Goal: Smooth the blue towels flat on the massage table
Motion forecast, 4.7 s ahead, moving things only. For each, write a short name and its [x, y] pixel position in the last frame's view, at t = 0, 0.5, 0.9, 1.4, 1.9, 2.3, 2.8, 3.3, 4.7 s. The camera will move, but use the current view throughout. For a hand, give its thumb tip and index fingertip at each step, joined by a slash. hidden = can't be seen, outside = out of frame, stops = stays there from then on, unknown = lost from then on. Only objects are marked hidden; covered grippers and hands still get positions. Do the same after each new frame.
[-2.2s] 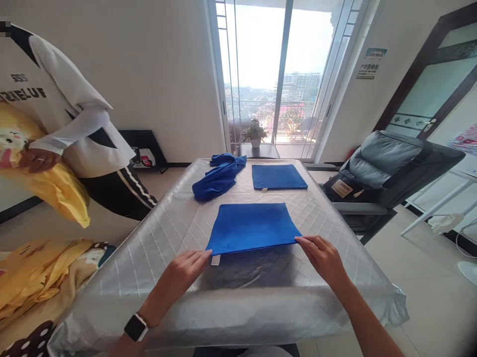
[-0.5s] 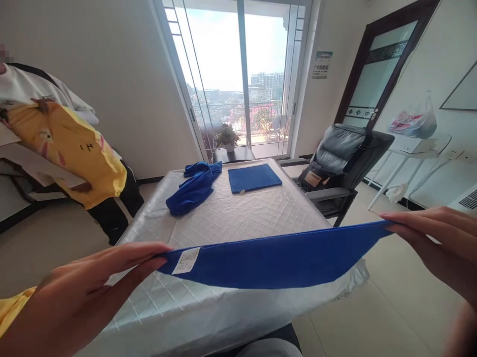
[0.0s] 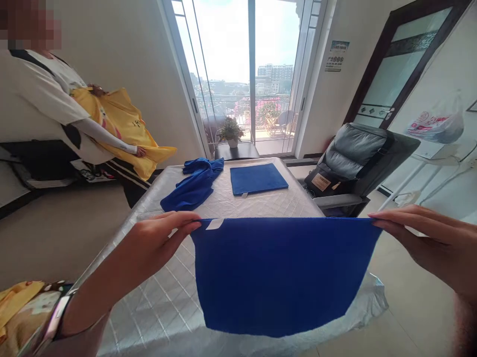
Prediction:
folded blue towel: [283, 273] [261, 145] [258, 177] [258, 175] [259, 169] [268, 206] [262, 159] [257, 176] [257, 176]
left hand: [197, 227]/[203, 221] [223, 132]/[223, 132] [239, 192]/[241, 191] [236, 191]/[238, 191] [226, 168]/[227, 164] [224, 166]/[226, 168] [231, 156]/[232, 155] [236, 190]/[237, 191] [207, 190]/[201, 190]
right hand: [376, 223]/[371, 215] [297, 128]/[295, 126] [288, 183]/[285, 183] [287, 184]/[284, 182] [295, 159]/[293, 156] [296, 159]/[294, 157] [290, 153]/[288, 150] [286, 183]/[284, 183] [264, 188]/[261, 182]

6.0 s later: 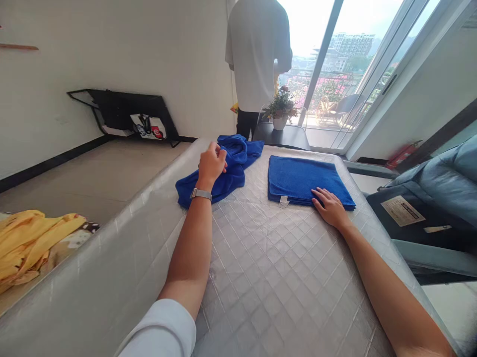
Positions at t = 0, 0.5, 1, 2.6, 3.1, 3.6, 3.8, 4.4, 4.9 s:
long blue towel: [205, 184] [170, 199] hidden outside hidden [261, 295] [263, 288] [258, 301] [258, 301]
right hand: [314, 200]/[311, 191] [314, 200]/[311, 191] [310, 214]/[303, 210] unknown

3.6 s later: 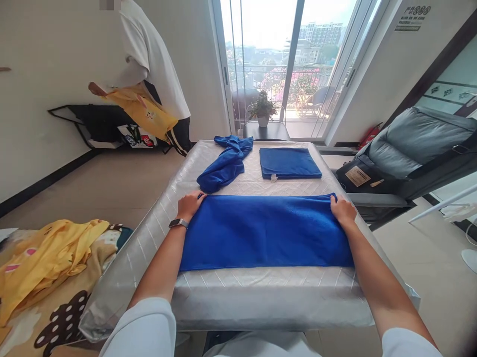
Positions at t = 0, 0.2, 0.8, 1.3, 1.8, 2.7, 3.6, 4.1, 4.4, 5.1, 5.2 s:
left hand: [205, 195]/[204, 196] [205, 192]/[205, 192] [207, 245]/[207, 227] [195, 257]/[195, 239] [241, 220]/[245, 210] [213, 202]/[211, 193] [207, 200]/[202, 192] [269, 202]/[267, 194] [265, 204]/[262, 195] [204, 201]/[200, 194] [205, 202]/[200, 194]
right hand: [332, 197]/[335, 200] [333, 196]/[336, 199] [324, 248]/[323, 235] [338, 258]/[337, 242] [276, 210]/[275, 200] [314, 202]/[318, 194] [322, 199]/[323, 192] [262, 207]/[262, 195] [262, 205]/[262, 195] [323, 204]/[327, 197] [323, 204]/[326, 196]

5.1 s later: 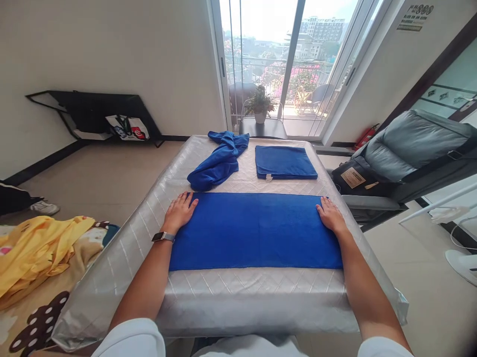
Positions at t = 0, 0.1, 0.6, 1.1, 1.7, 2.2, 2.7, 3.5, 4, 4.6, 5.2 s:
left hand: [195, 201]/[191, 193] [195, 201]/[191, 193] [197, 198]/[196, 191] [263, 205]/[262, 195] [216, 202]/[212, 193] [200, 199]/[192, 192] [261, 205]/[258, 195] [216, 203]/[211, 193] [194, 202]/[188, 195] [261, 222]/[259, 208] [193, 227]/[188, 213]
right hand: [317, 205]/[321, 198] [317, 206]/[320, 198] [314, 205]/[314, 196] [260, 205]/[260, 194] [304, 204]/[307, 195] [315, 203]/[319, 196] [260, 206]/[260, 195] [303, 204]/[306, 195] [319, 205]/[324, 198] [259, 219]/[260, 206] [316, 221]/[318, 210]

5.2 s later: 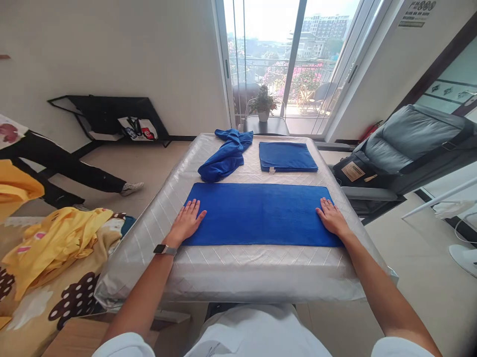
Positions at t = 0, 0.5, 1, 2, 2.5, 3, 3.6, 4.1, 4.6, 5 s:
left hand: [205, 212]/[200, 201] [226, 213]/[218, 200] [264, 233]/[262, 214] [203, 231]/[192, 217] [266, 205]/[263, 194] [258, 204]/[252, 193] [203, 201]/[193, 194] [204, 201]/[194, 194] [266, 191]/[264, 183] [267, 192]/[263, 184]
right hand: [316, 209]/[319, 200] [302, 211]/[303, 200] [265, 224]/[266, 211] [322, 222]/[324, 212] [263, 203]/[265, 193] [270, 203]/[275, 193] [321, 206]/[327, 198] [323, 205]/[325, 197] [265, 191]/[265, 184] [263, 192]/[264, 184]

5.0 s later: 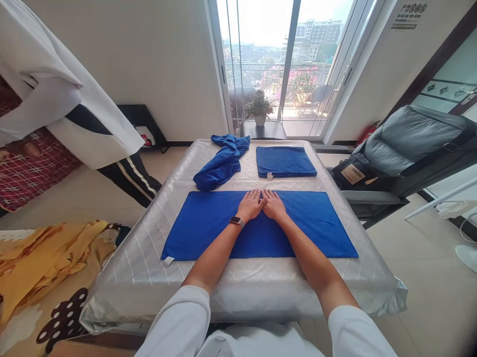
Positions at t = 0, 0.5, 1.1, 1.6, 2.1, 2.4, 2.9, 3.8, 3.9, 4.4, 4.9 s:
left hand: [265, 199]/[261, 191] [207, 201]/[205, 193] [204, 200]/[198, 193] [210, 197]/[201, 191] [263, 201]/[258, 192] [259, 200]/[256, 192] [205, 199]/[203, 192] [215, 195]/[210, 187] [238, 198]/[236, 191] [262, 201]/[258, 192] [213, 198]/[209, 192]
right hand: [261, 200]/[261, 191] [317, 200]/[321, 193] [318, 200]/[323, 194] [302, 198]/[303, 190] [261, 202]/[260, 193] [260, 202]/[262, 193] [314, 199]/[318, 191] [295, 198]/[296, 190] [277, 200]/[277, 191] [260, 203]/[259, 194] [315, 200]/[320, 193]

